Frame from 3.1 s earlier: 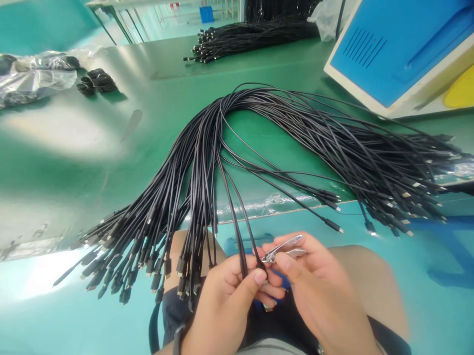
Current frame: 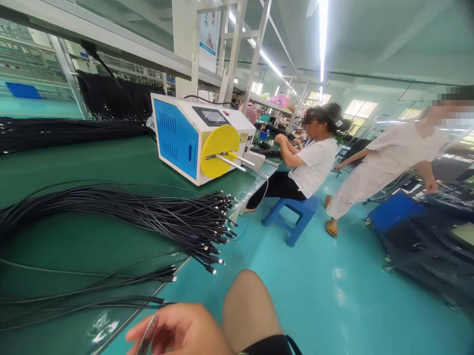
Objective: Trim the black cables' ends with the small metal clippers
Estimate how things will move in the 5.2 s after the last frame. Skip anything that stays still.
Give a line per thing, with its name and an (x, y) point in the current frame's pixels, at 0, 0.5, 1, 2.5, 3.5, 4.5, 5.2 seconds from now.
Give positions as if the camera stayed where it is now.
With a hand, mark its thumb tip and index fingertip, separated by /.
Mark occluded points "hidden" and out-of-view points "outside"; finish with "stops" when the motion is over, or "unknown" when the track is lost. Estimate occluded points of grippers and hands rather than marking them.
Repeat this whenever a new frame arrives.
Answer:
black cable with plug: hidden outside outside outside outside outside (98, 315)

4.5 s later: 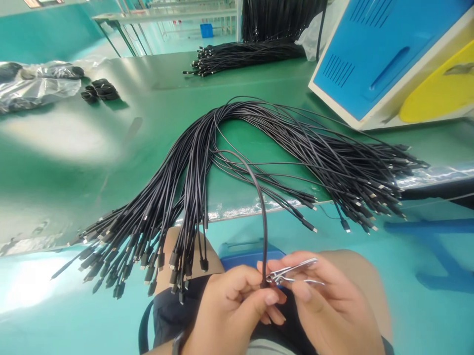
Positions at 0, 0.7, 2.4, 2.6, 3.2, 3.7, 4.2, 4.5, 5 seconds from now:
small metal nail clippers: (292, 271) (296, 264) hidden (240, 197) (211, 185) (229, 183) (225, 197) (235, 201) (238, 198)
black cable with plug: (261, 197) (279, 187) hidden hidden hidden hidden hidden hidden hidden
bunch of black cables: (194, 192) (194, 192) (194, 192) (194, 192) (194, 192) (201, 184) (201, 197) (204, 199) (205, 193)
left hand: (278, 287)/(278, 300) (290, 296)/(266, 294) (205, 274)/(207, 251) (190, 246)/(178, 222) (195, 246)/(194, 249) (189, 217)/(202, 224) (212, 230)/(204, 243) (214, 226)/(221, 231) (227, 220)/(229, 221)
right hand: (294, 276)/(286, 269) (295, 262)/(287, 258) unknown

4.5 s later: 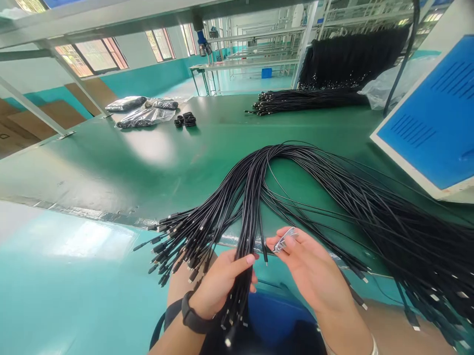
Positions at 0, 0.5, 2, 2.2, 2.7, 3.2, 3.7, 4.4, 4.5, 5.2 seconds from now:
small metal nail clippers: (284, 240) (287, 237) (285, 232) (281, 234) stops
bunch of black cables: (249, 225) (252, 220) (251, 210) (249, 212) (249, 213) (249, 213) (253, 211) stops
left hand: (257, 254)/(259, 260) (270, 253)/(270, 254) (278, 253)/(271, 249) (273, 247)/(272, 244) (271, 251)/(266, 248) (275, 251)/(267, 246) (269, 245)/(271, 250) (270, 247)/(272, 250) (271, 247)/(271, 252) (270, 246)/(270, 256)
right hand: (288, 232)/(280, 233) (290, 231)/(284, 231) (284, 230)/(284, 227) (279, 234)/(279, 229) (279, 233)/(279, 229) (281, 230)/(280, 228) (277, 226)/(275, 226) (281, 231)/(277, 228) stops

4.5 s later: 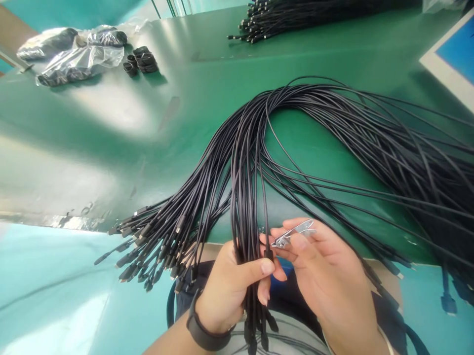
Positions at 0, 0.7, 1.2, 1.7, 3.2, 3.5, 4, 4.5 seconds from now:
small metal nail clippers: (292, 235) (293, 232) (345, 220) (295, 295) (325, 333) (325, 320) (354, 351) outside
bunch of black cables: (246, 199) (245, 198) (252, 205) (252, 221) (269, 238) (269, 245) (266, 252) (267, 254)
left hand: (279, 257)/(279, 261) (277, 256)/(277, 266) (270, 275)/(266, 252) (261, 299)/(266, 288) (308, 348)/(318, 347) outside outside outside
right hand: (293, 231)/(287, 226) (293, 229)/(287, 224) (329, 223)/(329, 214) (288, 296)/(282, 285) (326, 340)/(314, 320) (318, 318)/(312, 305) (351, 347)/(343, 330) outside

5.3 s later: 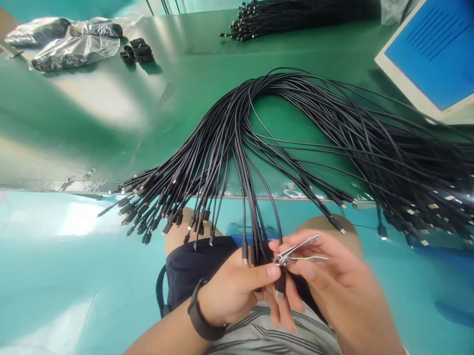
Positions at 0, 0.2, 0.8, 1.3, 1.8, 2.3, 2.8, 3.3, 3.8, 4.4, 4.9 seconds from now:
small metal nail clippers: (295, 252) (298, 250) (303, 252) (299, 251) (310, 235) (298, 239) (299, 244) (295, 245) (316, 221) (286, 225) (285, 226)
left hand: (281, 266)/(297, 287) (284, 275)/(303, 279) (293, 264)/(272, 265) (296, 266)/(286, 269) (279, 255)/(286, 260) (281, 256)/(292, 257) (290, 262)/(291, 261) (289, 263)/(288, 266) (267, 239)/(270, 239) (271, 243)/(273, 243) (273, 242)/(275, 246)
right hand: (293, 256)/(287, 248) (301, 256)/(295, 250) (302, 253)/(298, 250) (299, 251)/(294, 248) (313, 230)/(310, 227) (298, 239)/(294, 236) (299, 245)/(296, 241) (290, 242)/(289, 242) (309, 223)/(307, 219) (286, 221)/(283, 221) (283, 220)/(281, 221)

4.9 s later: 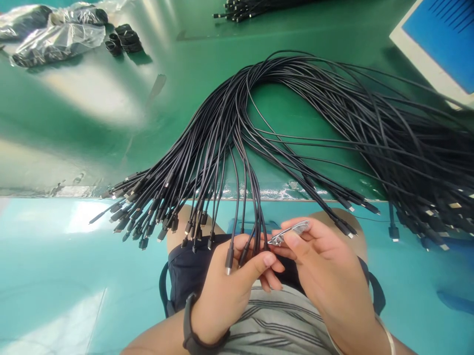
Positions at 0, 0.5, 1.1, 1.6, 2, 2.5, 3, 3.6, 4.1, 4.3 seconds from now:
small metal nail clippers: (287, 234) (291, 234) (288, 237) (288, 231) (356, 217) (302, 248) (310, 244) (298, 256) (298, 252) (290, 251)
left hand: (274, 251)/(277, 255) (277, 253)/(282, 258) (284, 254)/(269, 256) (287, 257)/(289, 264) (289, 265)/(278, 261) (288, 267)/(272, 265) (279, 261)/(283, 266) (284, 264)/(266, 269) (286, 264)/(266, 268) (290, 270)/(278, 268)
right hand: (285, 228)/(283, 227) (289, 230)/(288, 230) (285, 232)/(286, 232) (286, 230)/(283, 231) (337, 222)/(334, 212) (298, 246)/(294, 242) (307, 241)/(304, 240) (293, 255)/(291, 250) (292, 249)/(290, 247) (285, 253)/(283, 253)

